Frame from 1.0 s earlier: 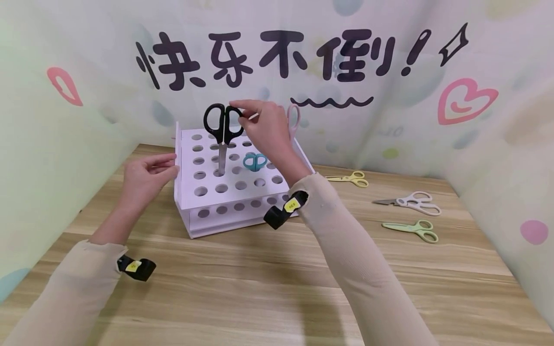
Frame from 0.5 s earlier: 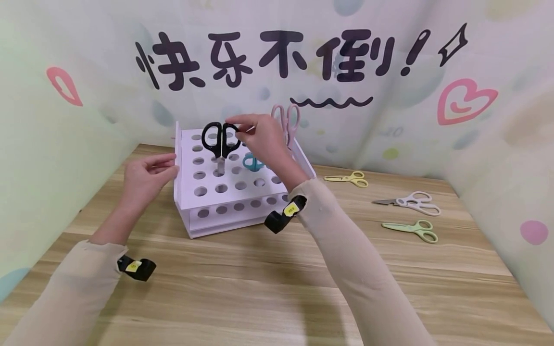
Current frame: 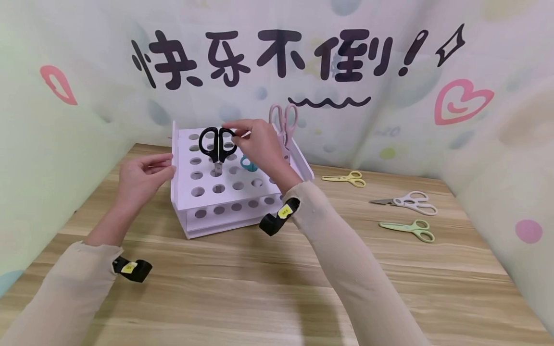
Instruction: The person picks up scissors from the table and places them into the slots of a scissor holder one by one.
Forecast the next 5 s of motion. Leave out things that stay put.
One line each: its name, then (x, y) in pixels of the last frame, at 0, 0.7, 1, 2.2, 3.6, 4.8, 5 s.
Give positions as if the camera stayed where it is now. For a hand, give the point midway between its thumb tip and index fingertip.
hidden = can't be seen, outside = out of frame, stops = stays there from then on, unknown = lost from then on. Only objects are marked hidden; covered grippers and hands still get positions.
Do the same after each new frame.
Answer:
right hand: (228, 131) (221, 128) (222, 128) (222, 141) (263, 142) (378, 175) (392, 188)

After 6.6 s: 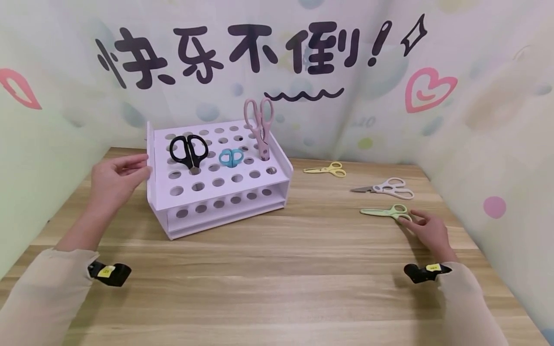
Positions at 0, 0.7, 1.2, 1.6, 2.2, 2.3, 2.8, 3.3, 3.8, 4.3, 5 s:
light green scissors: (389, 212) (389, 213) (392, 212) (393, 208) (391, 200) (389, 199) (375, 193) (356, 179) (326, 166) (299, 151) (278, 140)
right hand: (404, 215) (401, 216) (405, 214) (408, 210) (408, 196) (405, 193) (390, 185) (369, 169) (339, 152) (313, 132) (292, 120)

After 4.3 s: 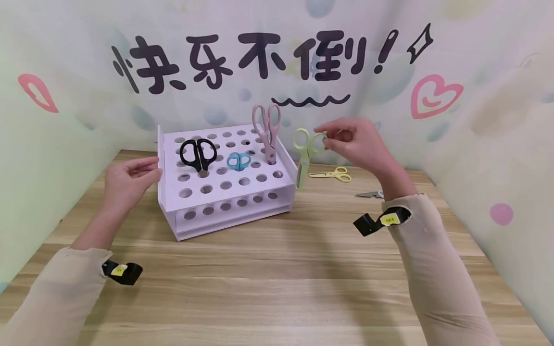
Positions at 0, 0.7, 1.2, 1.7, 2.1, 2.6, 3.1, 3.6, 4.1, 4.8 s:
light green scissors: (306, 155) (286, 144) (283, 153) (280, 164) (278, 166) stops
right hand: (319, 137) (299, 125) (293, 137) (288, 152) (286, 154) (282, 152) (286, 155) (292, 154) (326, 161) (388, 188)

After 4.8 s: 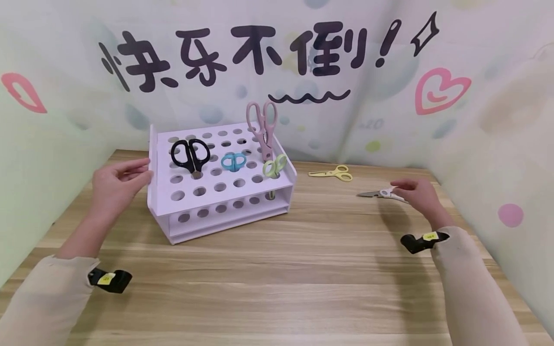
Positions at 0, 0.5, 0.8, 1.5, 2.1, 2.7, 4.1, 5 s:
white scissors: (388, 194) (388, 194) (388, 194) (388, 194) (387, 190) (386, 189) (403, 188) (396, 161)
right hand: (391, 187) (407, 198) (413, 202) (415, 201) (412, 200) (409, 202) (434, 195) (429, 155)

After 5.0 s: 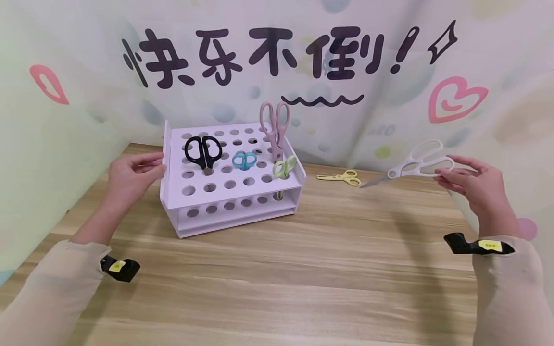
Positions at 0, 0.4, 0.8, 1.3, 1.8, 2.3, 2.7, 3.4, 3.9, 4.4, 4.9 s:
white scissors: (410, 166) (388, 152) (361, 150) (325, 149) (290, 139) (270, 131) (259, 147) (250, 160) stops
right hand: (442, 164) (421, 142) (392, 137) (357, 128) (317, 111) (292, 101) (276, 117) (265, 135) (262, 139) stops

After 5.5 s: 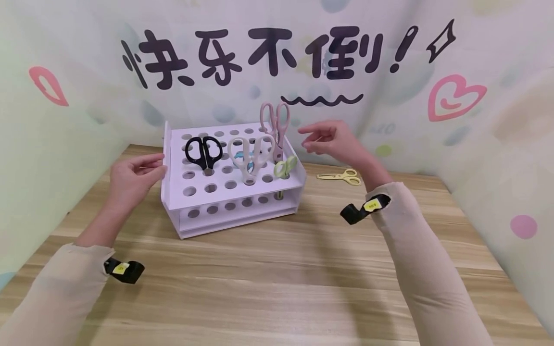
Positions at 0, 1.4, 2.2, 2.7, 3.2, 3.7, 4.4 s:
right hand: (301, 140) (355, 175) (354, 177) (351, 178) (351, 178) (352, 180) (360, 172)

